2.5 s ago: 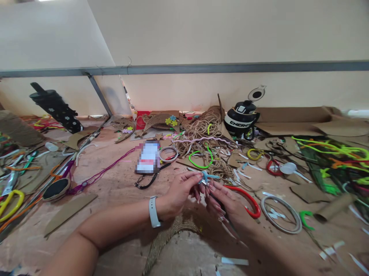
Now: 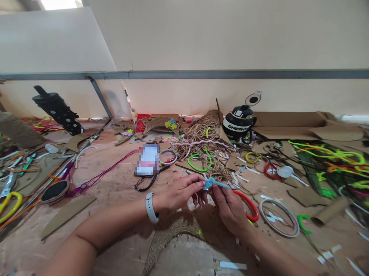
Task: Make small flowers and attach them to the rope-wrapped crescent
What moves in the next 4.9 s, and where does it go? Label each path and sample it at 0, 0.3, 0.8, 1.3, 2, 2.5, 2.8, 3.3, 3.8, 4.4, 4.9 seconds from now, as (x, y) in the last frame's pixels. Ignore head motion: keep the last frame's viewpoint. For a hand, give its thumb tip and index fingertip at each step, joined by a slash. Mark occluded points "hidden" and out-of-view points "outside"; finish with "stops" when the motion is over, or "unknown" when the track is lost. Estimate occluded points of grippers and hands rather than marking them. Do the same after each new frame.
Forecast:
light blue ribbon: (210, 182) (212, 181) (209, 181) (209, 181) (210, 188) (209, 199) (212, 214) (206, 192) (205, 201) (204, 197) (203, 189)
left hand: (209, 182)/(207, 192) (209, 184)/(207, 191) (209, 183)/(206, 186) (209, 181)/(205, 183) (208, 185)/(205, 190) (210, 194)/(205, 198) (211, 213)/(203, 214) (206, 183)/(201, 193) (209, 196)/(201, 205) (207, 191)/(203, 204) (201, 190)/(200, 195)
right hand: (213, 187)/(210, 194) (214, 185)/(211, 192) (210, 188)/(207, 196) (208, 188)/(203, 195) (204, 194)/(194, 196) (207, 204)/(206, 209) (209, 208)/(214, 211) (207, 191)/(212, 197) (206, 197)/(209, 203) (209, 195)/(212, 200) (208, 188)/(211, 196)

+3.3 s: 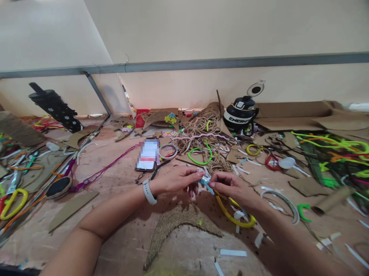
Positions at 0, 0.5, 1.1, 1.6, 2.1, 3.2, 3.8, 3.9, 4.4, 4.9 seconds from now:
light blue ribbon: (206, 185) (205, 193) (205, 189) (204, 181) (202, 174) (206, 182) (204, 186) (205, 183) (204, 186) (206, 177)
left hand: (207, 176)/(202, 186) (209, 188)/(202, 197) (208, 184)/(204, 196) (202, 183)/(201, 188) (200, 169)/(201, 173) (200, 185)/(197, 187) (204, 189)/(206, 189) (204, 187)/(207, 189) (202, 188)/(206, 188) (206, 174)/(207, 181)
right hand: (208, 183)/(212, 189) (206, 190)/(209, 195) (210, 187)/(212, 192) (208, 180)/(212, 188) (203, 185)/(204, 193) (208, 183)/(208, 189) (209, 184)/(210, 191) (210, 183)/(210, 190) (210, 187)/(211, 193) (211, 182)/(212, 190)

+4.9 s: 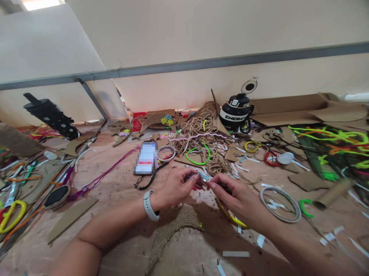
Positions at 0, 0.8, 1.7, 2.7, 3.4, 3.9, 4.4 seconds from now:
light blue ribbon: (204, 178) (200, 172) (203, 176) (204, 177) (207, 187) (204, 187) (201, 177)
left hand: (204, 175)/(204, 181) (197, 165)/(201, 177) (200, 170)/(201, 180) (203, 174)/(201, 184) (208, 180)/(199, 191) (203, 179)/(199, 188) unknown
right hand: (208, 182)/(211, 191) (204, 181)/(206, 189) (202, 184)/(204, 192) (205, 183)/(204, 186) (204, 191)/(204, 196) (206, 185)/(201, 184) (209, 175)/(210, 185)

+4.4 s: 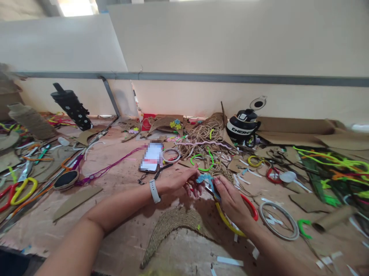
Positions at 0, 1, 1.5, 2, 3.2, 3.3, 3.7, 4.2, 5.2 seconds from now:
light blue ribbon: (205, 179) (210, 177) (209, 180) (207, 179) (207, 183) (207, 183) (207, 187) (207, 181) (202, 186)
right hand: (213, 178)/(213, 188) (220, 179)/(218, 188) (215, 181)/(213, 190) (217, 180)/(215, 190) (212, 184)/(213, 194) (213, 183)/(213, 194) (208, 186)/(204, 191) (213, 180)/(213, 191) (207, 183)/(205, 187)

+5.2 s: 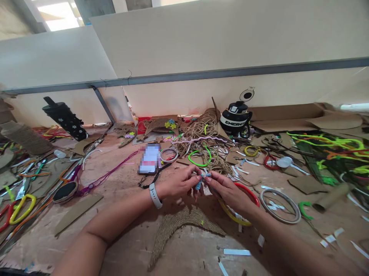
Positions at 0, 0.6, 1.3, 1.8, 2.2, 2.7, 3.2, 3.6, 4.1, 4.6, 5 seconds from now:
light blue ribbon: (201, 182) (201, 180) (205, 179) (206, 180) (199, 183) (199, 178) (206, 178) (204, 194) (202, 194) (200, 190) (202, 187)
left hand: (204, 177)/(201, 179) (202, 174)/(202, 178) (205, 182)/(203, 186) (206, 181)/(203, 187) (202, 175)/(201, 179) (202, 170)/(198, 180) (203, 174)/(201, 180) (202, 192)/(196, 196) (202, 192)/(195, 197) (203, 189)/(201, 196) (205, 186)/(198, 192)
right hand: (204, 178)/(204, 182) (205, 176)/(206, 182) (206, 176)/(209, 186) (206, 178)/(207, 187) (204, 179)/(203, 184) (204, 181)/(202, 185) (202, 183)/(200, 185) (202, 195)/(205, 198) (204, 185)/(207, 189) (204, 182)/(208, 187) (205, 180)/(208, 185)

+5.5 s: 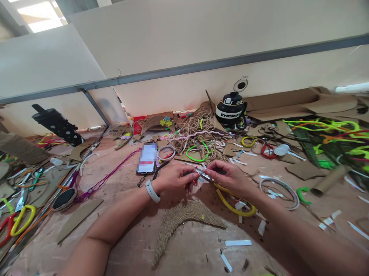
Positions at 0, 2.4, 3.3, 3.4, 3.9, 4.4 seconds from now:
light blue ribbon: (203, 176) (204, 166) (205, 170) (205, 170) (204, 173) (201, 170)
left hand: (201, 175)/(196, 183) (194, 158)/(195, 168) (198, 165)/(197, 173) (198, 165)/(197, 173) (198, 168)/(199, 177) (196, 168)/(197, 176)
right hand: (205, 171)/(207, 175) (208, 162)/(209, 166) (205, 166)/(205, 169) (206, 166)/(205, 169) (204, 169)/(204, 173) (202, 173)/(201, 173)

